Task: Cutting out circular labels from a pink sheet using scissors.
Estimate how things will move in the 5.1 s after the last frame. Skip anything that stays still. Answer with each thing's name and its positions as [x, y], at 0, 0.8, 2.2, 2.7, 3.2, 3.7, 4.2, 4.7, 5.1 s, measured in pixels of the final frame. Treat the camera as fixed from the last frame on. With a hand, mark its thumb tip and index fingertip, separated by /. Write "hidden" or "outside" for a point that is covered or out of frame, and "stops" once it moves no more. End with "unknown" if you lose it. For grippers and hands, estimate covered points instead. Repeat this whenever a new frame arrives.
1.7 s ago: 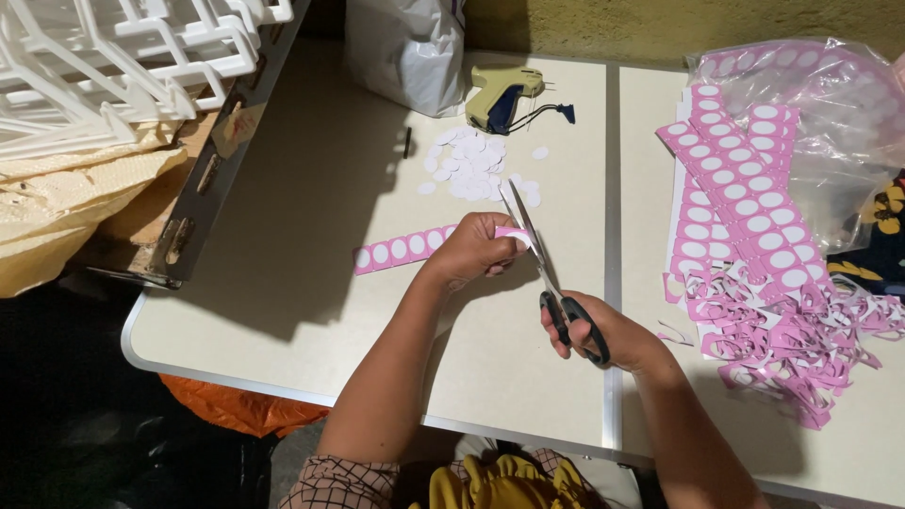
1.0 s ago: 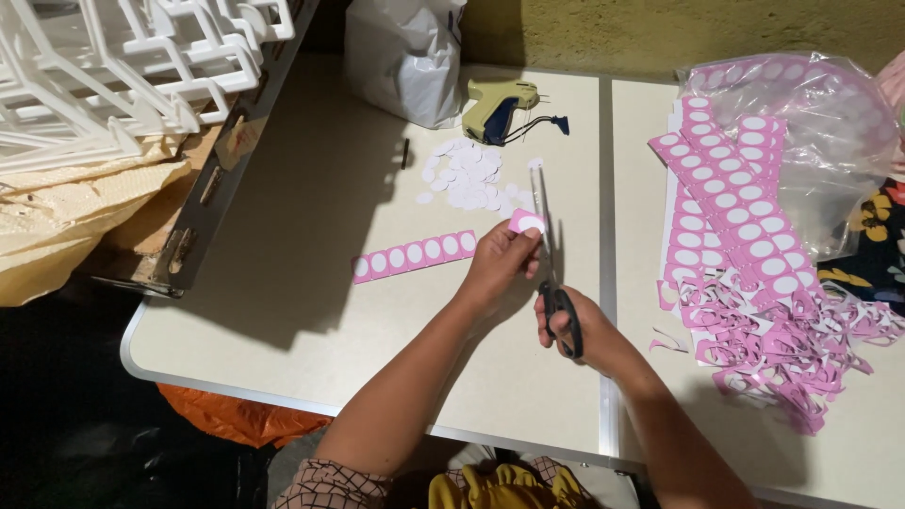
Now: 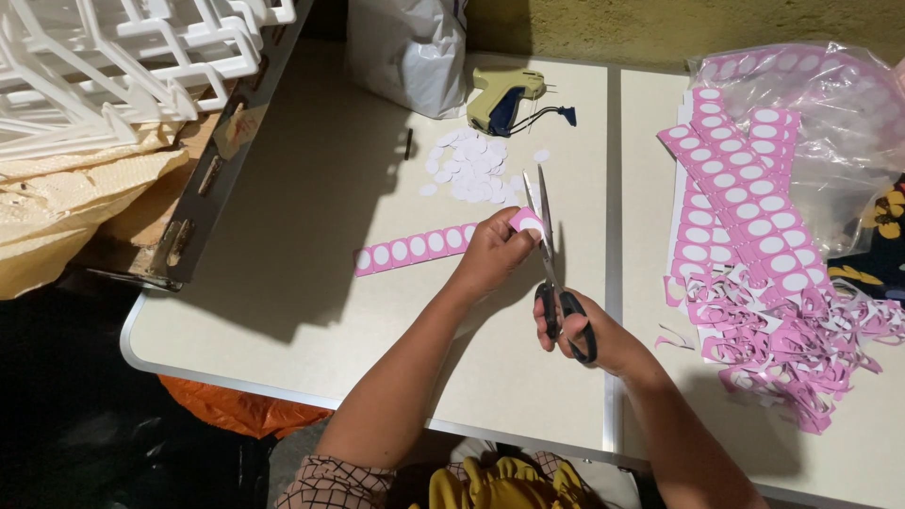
left hand: [541, 234]/[535, 237] [530, 238]/[519, 242] [533, 225]/[528, 231] [539, 244]/[531, 245] [539, 242]/[533, 245] [533, 243]/[525, 243] [531, 242]/[519, 244] stops
right hand: [580, 317]/[540, 315] [584, 321]/[548, 323] [543, 316]/[544, 312] [579, 324]/[542, 312] [580, 320]/[543, 313] [586, 321]/[548, 316] [581, 323]/[549, 321] stops

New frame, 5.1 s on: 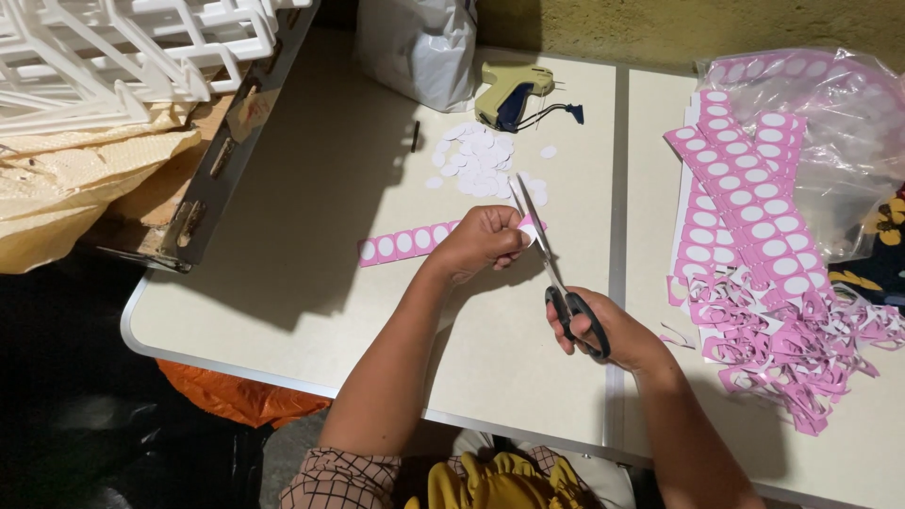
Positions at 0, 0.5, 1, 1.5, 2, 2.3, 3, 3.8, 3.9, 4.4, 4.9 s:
left hand: [527, 241]/[515, 243] [542, 223]/[532, 236] [545, 242]/[532, 248] [538, 243]/[523, 248] [525, 246]/[507, 251] [524, 247]/[504, 251] [543, 228]/[532, 238] [543, 234]/[531, 241] [543, 235]/[530, 241] [539, 238]/[525, 242] [528, 246]/[514, 248]
right hand: [578, 318]/[550, 320] [573, 308]/[542, 312] [595, 323]/[541, 313] [598, 322]/[547, 318] [591, 325]/[552, 322] [588, 326]/[551, 323] [575, 313]/[539, 314] [585, 319]/[543, 312] stops

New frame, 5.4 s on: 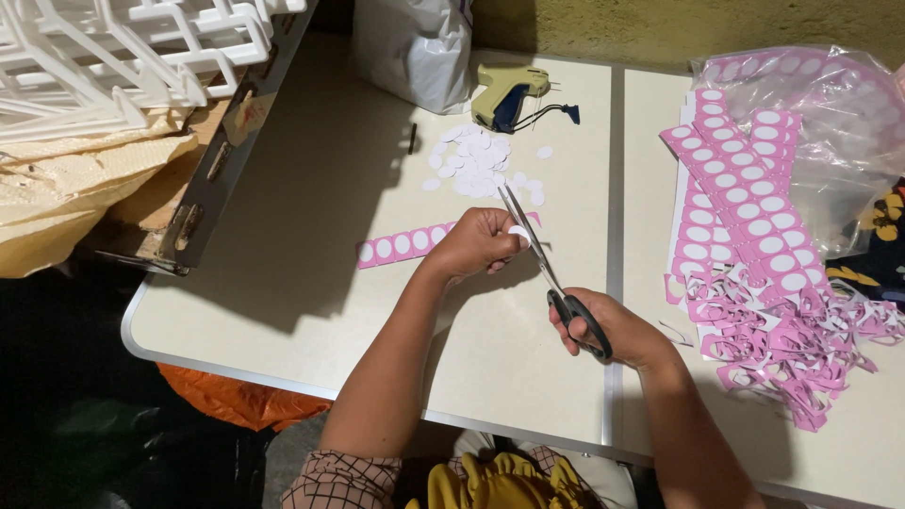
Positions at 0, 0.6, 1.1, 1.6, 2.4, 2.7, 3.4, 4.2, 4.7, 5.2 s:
black-handled scissors: [549, 273] [551, 266] [614, 229] [630, 228] [776, 344] [684, 335] [552, 366] stops
small oval paper label: [519, 235] [526, 238] [505, 203] hidden hidden hidden hidden hidden hidden hidden
pink strip of white oval labels: [419, 240] [419, 240] [419, 240] [419, 240] [419, 240] [415, 245] [484, 281] [494, 306] [489, 299] [486, 298]
pink paper trimming: hidden hidden [515, 241] [523, 240] [706, 340] hidden hidden hidden hidden hidden
left hand: [522, 246]/[510, 247] [525, 252]/[513, 252] [500, 202]/[507, 212] [535, 252]/[511, 199] [682, 365]/[700, 351] [475, 261]/[471, 243] [491, 303]/[486, 265] [505, 328]/[507, 290] [501, 319]/[505, 281] [500, 318]/[502, 281]
right hand: [571, 321]/[558, 327] [560, 305]/[562, 318] [582, 259]/[582, 278] [590, 253]/[593, 272] [723, 379]/[703, 384] [650, 370]/[635, 373] [563, 405]/[536, 415] [574, 411]/[538, 417] [565, 408]/[536, 408] [568, 410]/[536, 416]

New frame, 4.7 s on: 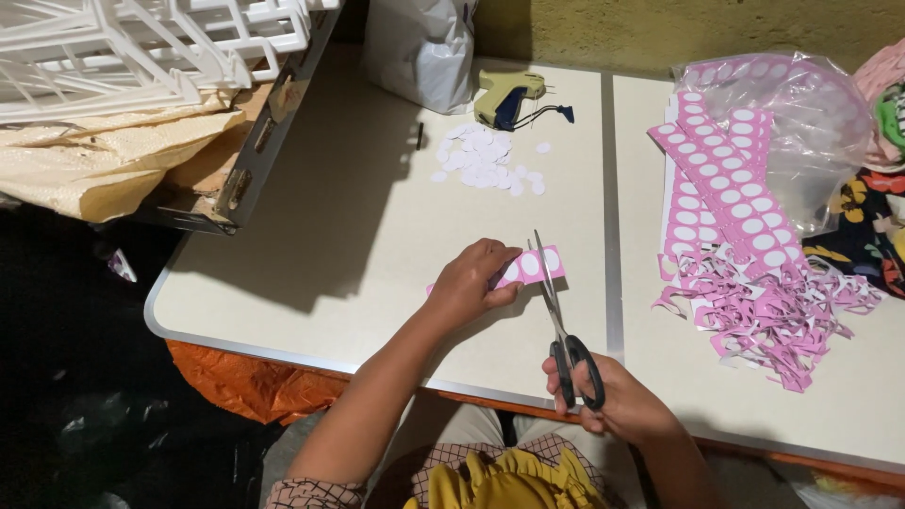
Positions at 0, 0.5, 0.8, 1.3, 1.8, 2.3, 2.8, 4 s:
black-handled scissors: [559, 322] [559, 324] [561, 323] [559, 322] [557, 321] [557, 318] [557, 322] [609, 281]
pink strip of white oval labels: [501, 276] [498, 275] [500, 276] [499, 277] [498, 276] [499, 276] [497, 280] [465, 284]
left hand: [515, 289]/[518, 254] [514, 288]/[515, 255] [513, 289]/[517, 256] [514, 291]/[517, 258] [514, 290]/[516, 257] [514, 291]/[517, 257] [516, 291]/[517, 260] [562, 289]/[562, 270]
right hand: [578, 362]/[548, 371] [582, 361]/[549, 378] [588, 360]/[551, 377] [585, 360]/[551, 379] [576, 361]/[553, 381] [568, 357]/[555, 376] [565, 355]/[560, 380] [581, 307]/[576, 329]

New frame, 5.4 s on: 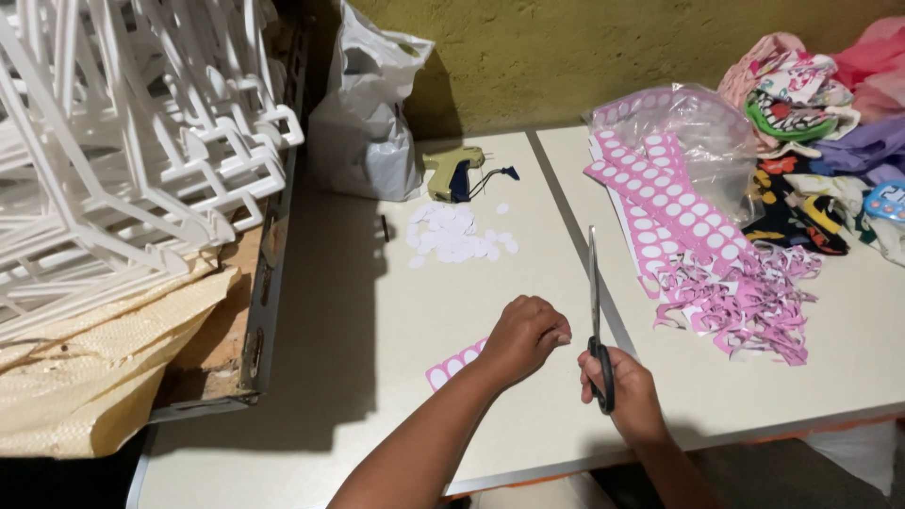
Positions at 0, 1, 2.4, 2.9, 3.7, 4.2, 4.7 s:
black-handled scissors: [595, 320] [573, 323] [537, 299] stops
small pink square with white oval: [561, 336] [524, 283] [504, 263] stops
left hand: [564, 335]/[564, 336] [521, 284]/[518, 285] [502, 266]/[503, 271] stops
right hand: [591, 361]/[581, 363] [571, 379]/[562, 368] [579, 332]/[533, 351] [579, 334]/[536, 353] [574, 335]/[543, 352] [571, 331]/[545, 349] [556, 331]/[544, 347]

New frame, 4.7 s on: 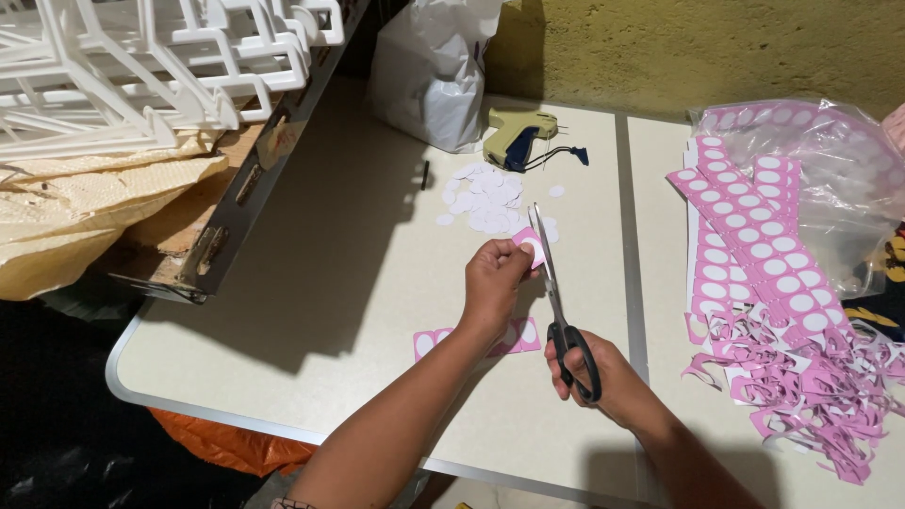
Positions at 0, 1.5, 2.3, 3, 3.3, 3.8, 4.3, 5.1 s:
small pink square with white oval: [529, 249] [545, 263] [541, 261] [544, 258] [547, 261] [553, 266] [547, 267] [538, 270]
left hand: [529, 250]/[526, 253] [540, 267]/[537, 269] [542, 266]/[536, 265] [547, 256]/[544, 264] [550, 263]/[548, 268] [556, 273]/[549, 276] [550, 274]/[542, 274] [538, 278]/[529, 277]
right hand: [565, 344]/[548, 356] [590, 356]/[552, 353] [593, 357]/[558, 358] [571, 352]/[553, 352] [587, 356]/[555, 351] [605, 367]/[557, 355] [600, 363]/[557, 360] [597, 366]/[560, 363]

